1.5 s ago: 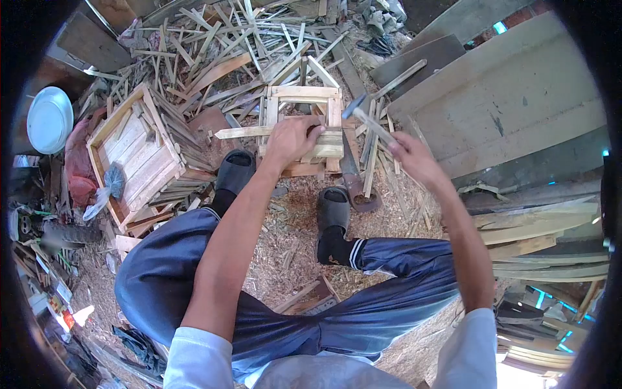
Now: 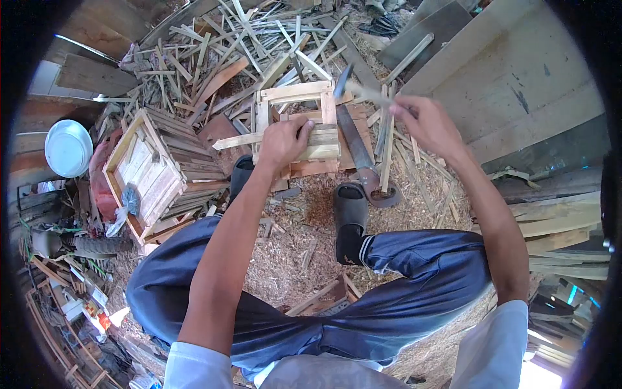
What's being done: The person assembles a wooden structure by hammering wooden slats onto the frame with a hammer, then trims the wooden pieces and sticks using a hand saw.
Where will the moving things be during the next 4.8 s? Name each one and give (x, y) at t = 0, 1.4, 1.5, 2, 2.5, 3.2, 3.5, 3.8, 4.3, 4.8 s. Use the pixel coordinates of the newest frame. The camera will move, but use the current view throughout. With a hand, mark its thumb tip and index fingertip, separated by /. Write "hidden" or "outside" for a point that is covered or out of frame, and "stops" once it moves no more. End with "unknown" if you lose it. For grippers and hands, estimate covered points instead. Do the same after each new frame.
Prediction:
hammer with wooden handle: (367, 93) (359, 131) (368, 128) (356, 139) (355, 141) (378, 128) (363, 141) (371, 130) (369, 131) (356, 139)
right hand: (394, 106)/(394, 101) (378, 163)/(381, 154) (371, 164)/(376, 156) (365, 169)/(376, 169) (364, 172)/(372, 173) (383, 146)/(382, 152) (375, 150)/(371, 161) (376, 153)/(378, 161) (374, 153)/(376, 155) (367, 163)/(375, 161)

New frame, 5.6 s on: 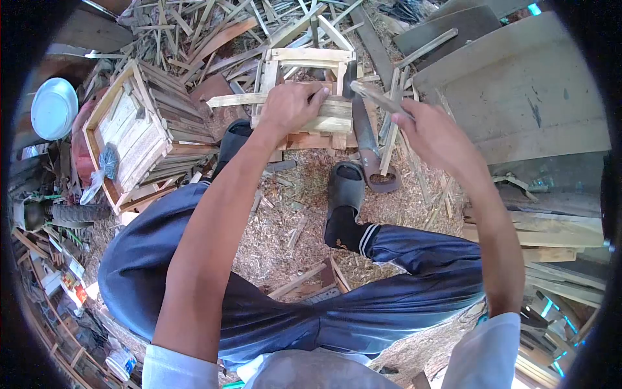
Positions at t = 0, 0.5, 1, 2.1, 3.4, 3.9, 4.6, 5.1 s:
hammer with wooden handle: (376, 97) (376, 92) (376, 95) (385, 75) (386, 86) (373, 95) (372, 103) (414, 140)
long pointed wooden slat: (263, 98) (263, 97) (264, 98) (265, 97) (267, 96) (266, 97) (266, 97) (292, 97)
left hand: (328, 89)/(320, 87) (328, 88)/(322, 87) (330, 90)/(324, 89) (329, 89)/(323, 89) (328, 89)/(319, 90) (328, 90)/(317, 95) (327, 88)/(317, 93) (289, 98)/(292, 89)
right hand: (399, 105)/(406, 110) (401, 97)/(409, 102) (402, 109)/(410, 111) (408, 104)/(413, 106) (402, 112)/(408, 112) (391, 124)/(396, 122) (385, 129)/(392, 129) (402, 150)/(396, 153)

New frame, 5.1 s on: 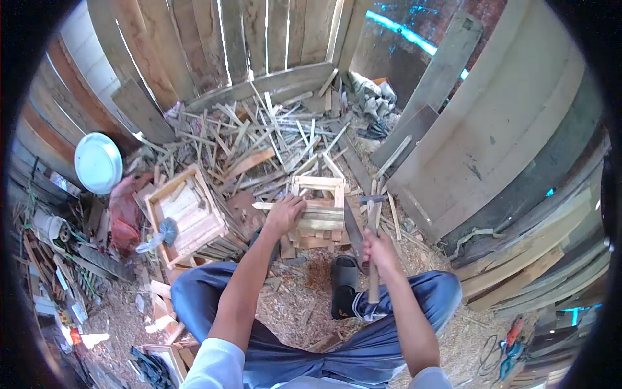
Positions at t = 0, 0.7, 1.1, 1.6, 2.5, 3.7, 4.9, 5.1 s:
hammer with wooden handle: (373, 222) (253, 240) (182, 211) (165, 207) (169, 204) (190, 196) (202, 195) (203, 194)
clear plastic bag of nails: (164, 233) (164, 233) (175, 229) (178, 232) (154, 235) (192, 218) (196, 215) (196, 213)
left hand: (303, 208)/(304, 203) (173, 208)/(176, 209) (160, 228)/(158, 225) (169, 223)/(169, 220) (160, 219)/(160, 219) (184, 212)/(190, 207) (182, 208)/(181, 208) (182, 208)/(179, 208)
right hand: (367, 228)/(365, 232) (260, 256)/(258, 252) (182, 229)/(188, 225) (167, 219)/(170, 213) (170, 218)/(175, 213) (188, 209)/(193, 205) (203, 209)/(203, 206) (204, 209)/(204, 206)

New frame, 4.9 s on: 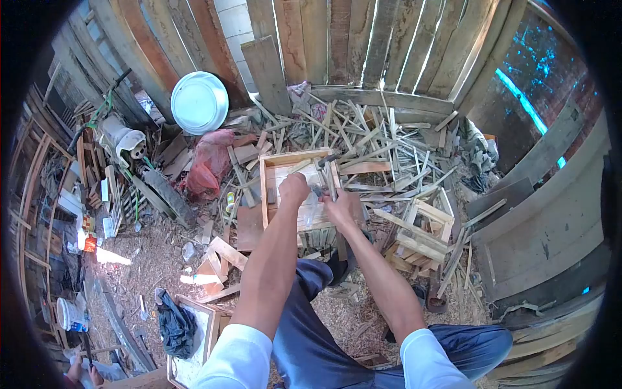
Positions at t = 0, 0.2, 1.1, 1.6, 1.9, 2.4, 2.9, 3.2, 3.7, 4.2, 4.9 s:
hammer with wooden handle: (330, 181) (331, 180) (444, 196) (460, 223) (460, 213) (452, 215) (433, 244) (426, 246) (425, 239) (413, 244) (420, 244)
left hand: (304, 184)/(301, 184) (305, 184)/(300, 183) (412, 187)/(411, 187) (453, 228)/(452, 225) (439, 221)/(436, 221) (426, 226)/(430, 221) (398, 216)/(396, 213) (392, 225)/(390, 223) (390, 225)/(387, 223) (393, 221)/(392, 220) (403, 236)/(404, 231)
right hand: (327, 194)/(327, 191) (326, 194)/(326, 192) (438, 211)/(439, 212) (448, 235)/(449, 236) (447, 225)/(448, 223) (440, 228)/(441, 229) (434, 255)/(436, 256) (428, 259)/(431, 259) (426, 254)/(430, 254) (415, 259)/(420, 261) (421, 257)/(426, 259)

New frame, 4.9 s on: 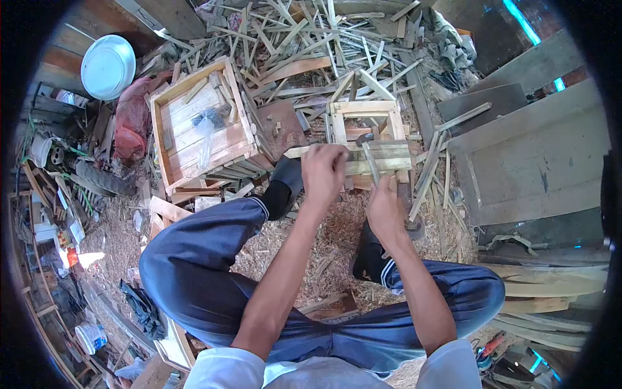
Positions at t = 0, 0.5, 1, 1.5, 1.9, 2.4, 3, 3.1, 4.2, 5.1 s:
hammer with wooden handle: (371, 161) (373, 160) (373, 161) (372, 160) (372, 160) (358, 154) (359, 156) (365, 150) (358, 151) (362, 148)
left hand: (341, 153)/(342, 146) (333, 136)/(331, 135) (340, 141)/(338, 138) (340, 141)/(339, 137) (339, 141)/(339, 138) (335, 145)/(336, 138) (336, 144)/(334, 139) (335, 145)/(334, 141) stops
right hand: (375, 182)/(383, 183) (376, 182)/(384, 183) (376, 183)/(384, 183) (375, 183)/(383, 184) (376, 183)/(384, 183) (365, 180)/(373, 178) stops

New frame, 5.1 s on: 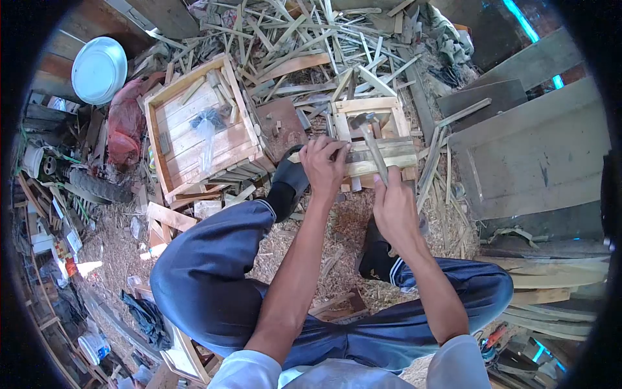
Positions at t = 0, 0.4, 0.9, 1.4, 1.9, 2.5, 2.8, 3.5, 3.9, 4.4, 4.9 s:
hammer with wooden handle: (373, 148) (371, 151) (367, 149) (361, 155) (362, 156) (375, 152) (370, 156) (370, 152) (376, 146) (365, 159) (379, 144)
left hand: (347, 147)/(343, 144) (347, 146)/(343, 144) (347, 146)/(343, 144) (346, 144)/(343, 142) (347, 146)/(343, 144) (340, 143)/(335, 142) (332, 143)/(322, 145) (327, 140)/(322, 144) (327, 142)/(322, 146) stops

